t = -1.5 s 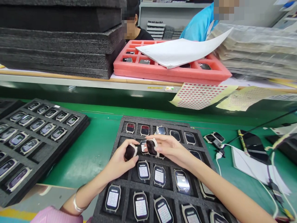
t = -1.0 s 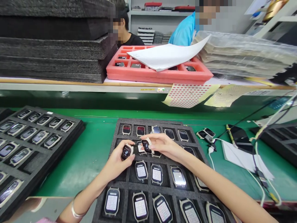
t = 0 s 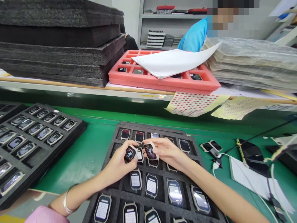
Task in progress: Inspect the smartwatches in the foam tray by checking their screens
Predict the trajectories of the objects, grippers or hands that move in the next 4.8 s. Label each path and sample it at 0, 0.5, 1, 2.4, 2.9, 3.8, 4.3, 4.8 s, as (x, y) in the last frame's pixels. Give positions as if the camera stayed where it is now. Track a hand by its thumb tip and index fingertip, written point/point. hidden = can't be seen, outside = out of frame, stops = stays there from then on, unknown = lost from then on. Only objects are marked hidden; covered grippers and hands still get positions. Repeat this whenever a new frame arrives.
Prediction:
silver square smartwatch: (150, 151) (151, 156) (150, 157) (151, 153) (150, 160) (152, 162) (152, 164) (152, 165)
left hand: (136, 158)/(139, 147) (136, 161)/(139, 152) (135, 162)/(139, 152) (136, 160)/(140, 147) (135, 165)/(139, 154) (134, 163)/(137, 151) stops
right hand: (154, 151)/(144, 141) (153, 156)/(144, 145) (153, 157)/(144, 146) (151, 152)/(146, 141) (152, 165)/(147, 152) (154, 168)/(147, 152) (156, 171)/(149, 155) (156, 174)/(149, 157)

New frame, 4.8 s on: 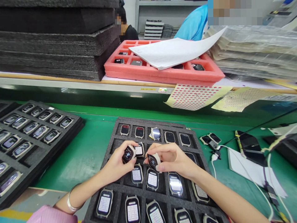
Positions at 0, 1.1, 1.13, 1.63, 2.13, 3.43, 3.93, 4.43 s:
silver square smartwatch: (129, 154) (128, 153) (128, 153) (134, 151) (133, 151) (105, 169) (108, 175) (111, 177)
silver square smartwatch: (154, 161) (153, 159) (153, 159) (152, 151) (152, 152) (121, 148) stops
left hand: (134, 158)/(138, 146) (134, 157)/(138, 145) (135, 158)/(138, 145) (133, 150)/(138, 140) (133, 151)/(138, 140) (113, 163)/(119, 153) (118, 187)/(121, 160) (158, 152)/(158, 152)
right hand: (158, 170)/(150, 153) (155, 165)/(147, 150) (155, 163)/(146, 149) (154, 148)/(146, 137) (152, 150)/(145, 139) (127, 149)/(123, 137) (171, 158)/(166, 153) (176, 157)/(173, 147)

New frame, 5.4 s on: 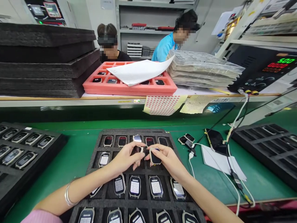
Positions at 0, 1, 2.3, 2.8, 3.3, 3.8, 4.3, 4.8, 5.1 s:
silver square smartwatch: (136, 151) (136, 155) hidden (136, 159) (135, 154) (138, 154) (138, 155) (135, 158) (135, 159)
left hand: (147, 151)/(146, 146) (142, 159)/(146, 146) unknown
right hand: (152, 149)/(146, 147) (158, 154)/(148, 146) unknown

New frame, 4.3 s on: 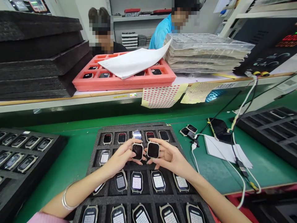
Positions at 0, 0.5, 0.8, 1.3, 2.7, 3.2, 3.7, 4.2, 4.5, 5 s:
silver square smartwatch: (137, 151) (135, 155) (135, 155) (135, 157) (135, 157) (134, 156) (138, 153) (139, 153) (136, 153) (135, 155)
silver square smartwatch: (153, 150) (152, 153) (153, 152) (153, 155) (154, 156) (154, 157) (153, 152) (156, 153) (154, 152) (153, 154)
left hand: (137, 154)/(142, 142) (140, 160)/(144, 149) (142, 160)/(145, 147) (140, 162)/(146, 150) (140, 162)/(144, 151) (139, 160)/(143, 149) (138, 152)/(143, 143) (138, 153)/(144, 144) (141, 157)/(143, 144) (140, 160)/(144, 147)
right hand: (153, 159)/(150, 138) (155, 155)/(148, 144) (156, 156)/(149, 140) (157, 157)/(148, 145) (158, 157)/(148, 142) (157, 158)/(148, 144) (156, 152)/(149, 140) (157, 150)/(152, 144) (158, 151)/(149, 141) (157, 155)/(149, 144)

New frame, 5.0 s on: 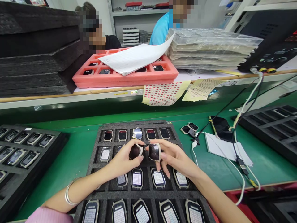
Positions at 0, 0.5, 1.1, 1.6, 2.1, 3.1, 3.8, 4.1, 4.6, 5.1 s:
silver square smartwatch: (154, 152) (155, 152) (160, 157) (162, 162) (161, 159) (155, 149) (154, 152) stops
right hand: (158, 153)/(150, 141) (158, 153)/(150, 142) (168, 161)/(151, 146) (175, 171)/(152, 151) (168, 164)/(152, 148) (160, 143)/(152, 141) (157, 153)/(150, 143) stops

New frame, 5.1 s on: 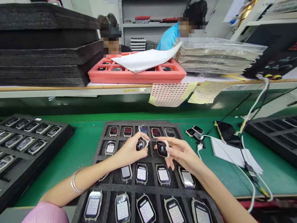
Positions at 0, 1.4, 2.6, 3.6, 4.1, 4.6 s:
left hand: (146, 150)/(149, 141) (146, 149)/(150, 141) (151, 152)/(153, 140) (147, 155)/(152, 146) (147, 154)/(153, 144) (148, 152)/(153, 143)

